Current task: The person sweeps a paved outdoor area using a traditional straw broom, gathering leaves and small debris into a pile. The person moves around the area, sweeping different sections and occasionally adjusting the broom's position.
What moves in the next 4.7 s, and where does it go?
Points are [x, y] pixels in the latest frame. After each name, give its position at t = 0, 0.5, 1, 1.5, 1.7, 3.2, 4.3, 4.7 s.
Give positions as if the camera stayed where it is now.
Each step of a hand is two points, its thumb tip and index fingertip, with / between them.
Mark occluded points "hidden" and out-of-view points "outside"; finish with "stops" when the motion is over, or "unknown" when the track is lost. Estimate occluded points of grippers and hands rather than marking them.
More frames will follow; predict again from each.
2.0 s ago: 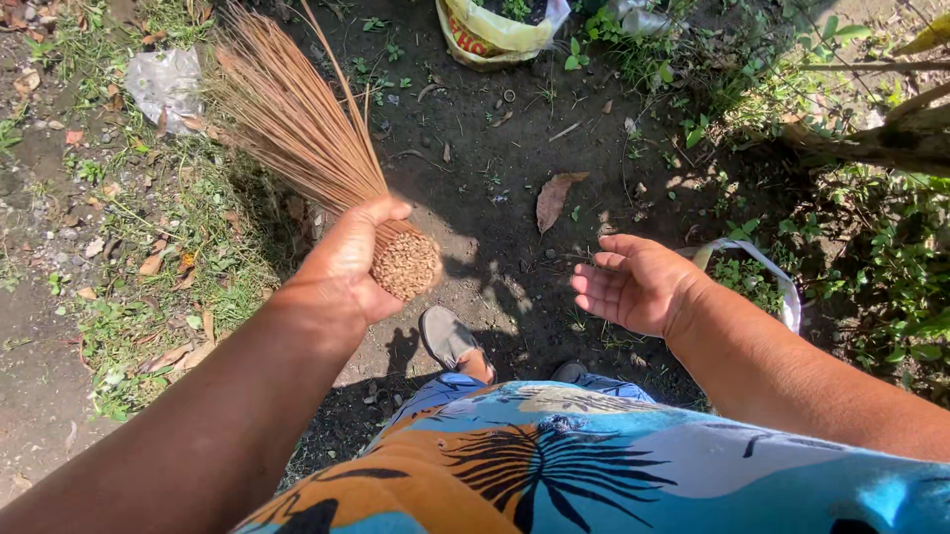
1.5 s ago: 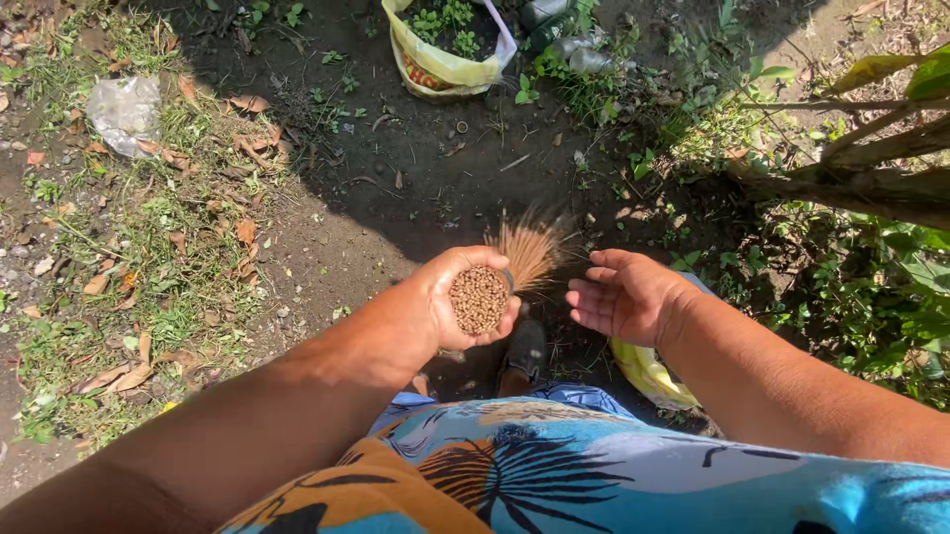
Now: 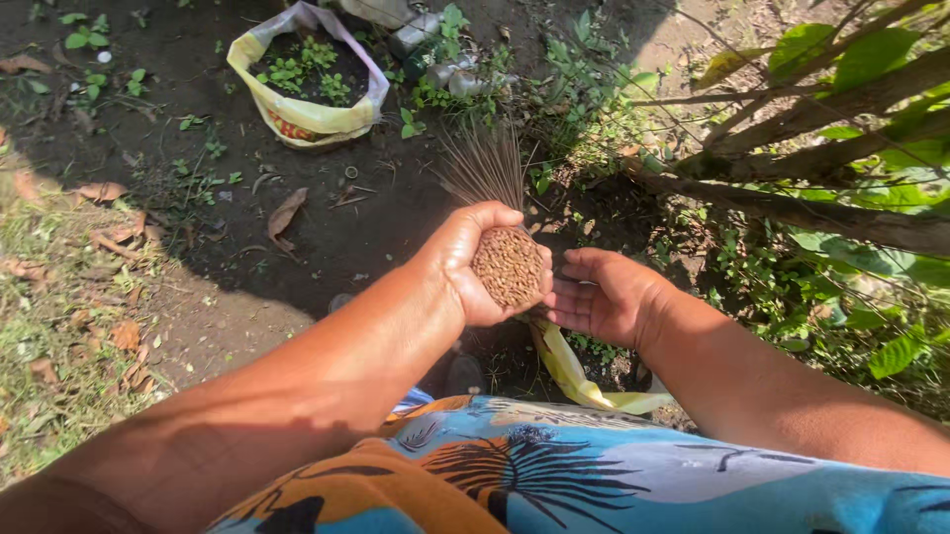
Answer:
straw broom: [497, 215] [353, 168] [181, 172] [193, 188] [74, 170] outside outside outside
left hand: [518, 216]/[530, 237] [409, 147]/[424, 164] [166, 148]/[182, 161] [163, 172]/[200, 196] [6, 136]/[63, 166] outside outside outside
right hand: [570, 256]/[557, 270] [510, 232]/[502, 247] [452, 178]/[456, 196] [351, 126]/[355, 143] [350, 118]/[355, 137] outside outside outside

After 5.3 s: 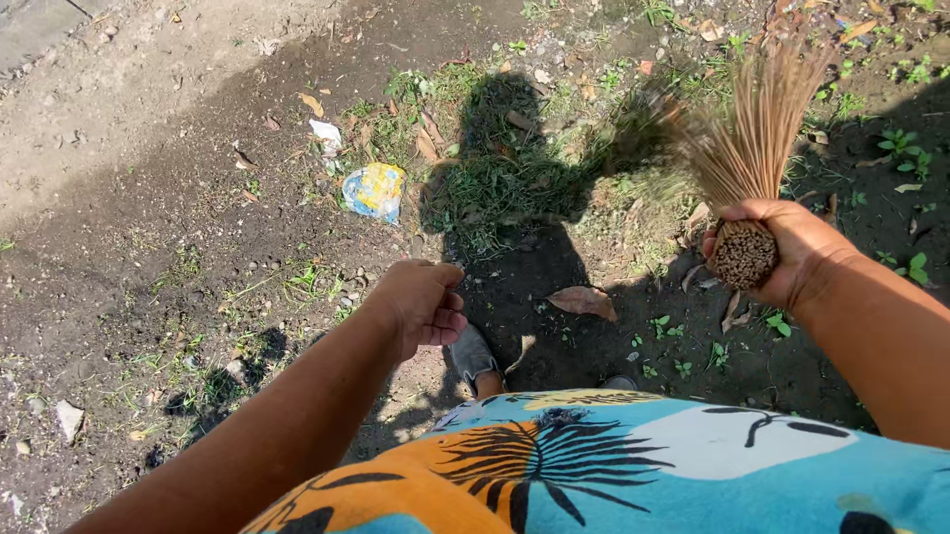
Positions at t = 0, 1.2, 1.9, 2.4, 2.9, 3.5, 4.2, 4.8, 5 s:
straw broom: [747, 175] [764, 272] [881, 183] [412, 247] [517, 153] [321, 213] [153, 151] [0, 177] [10, 172]
left hand: [459, 273]/[456, 281] [584, 298]/[576, 304] [579, 306]/[572, 310] [402, 325]/[403, 332] [270, 305]/[274, 312] [307, 218]/[355, 271] [156, 159]/[170, 170] outside/[6, 182] [13, 157]/[34, 173]
right hand: [726, 206]/[724, 209] [779, 313]/[755, 318] [847, 220]/[830, 226] [439, 264]/[441, 281] [549, 144]/[544, 164] [302, 188]/[311, 222] [324, 78]/[345, 110] [288, 47]/[292, 72] [276, 59]/[280, 83]

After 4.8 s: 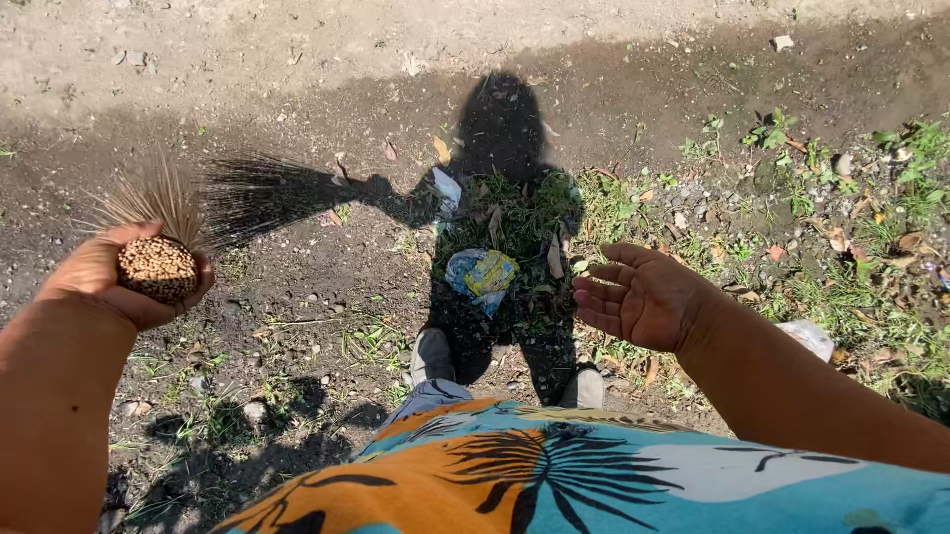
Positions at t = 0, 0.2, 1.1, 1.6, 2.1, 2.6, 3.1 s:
straw broom: [159, 234] [154, 204] [280, 97] [439, 175] [557, 255] [629, 252] [852, 264]
blue and yellow wrapper: [481, 277] [481, 277] [481, 277] [481, 277] [500, 292] [508, 291] [752, 301]
crumpled white paper: [447, 190] [447, 190] [447, 190] [555, 208] [517, 169] [517, 169] hidden
left hand: [158, 224]/[158, 234] [168, 191]/[176, 205] [294, 101]/[291, 113] [387, 172]/[392, 200] [559, 259]/[549, 273] [627, 237]/[617, 262] [827, 238]/[821, 275]
right hand: [604, 246]/[589, 268] [578, 248]/[564, 268] [568, 250]/[551, 270] [615, 281]/[594, 296] [734, 294]/[708, 307] [822, 367]/[797, 368] [910, 424]/[867, 419]

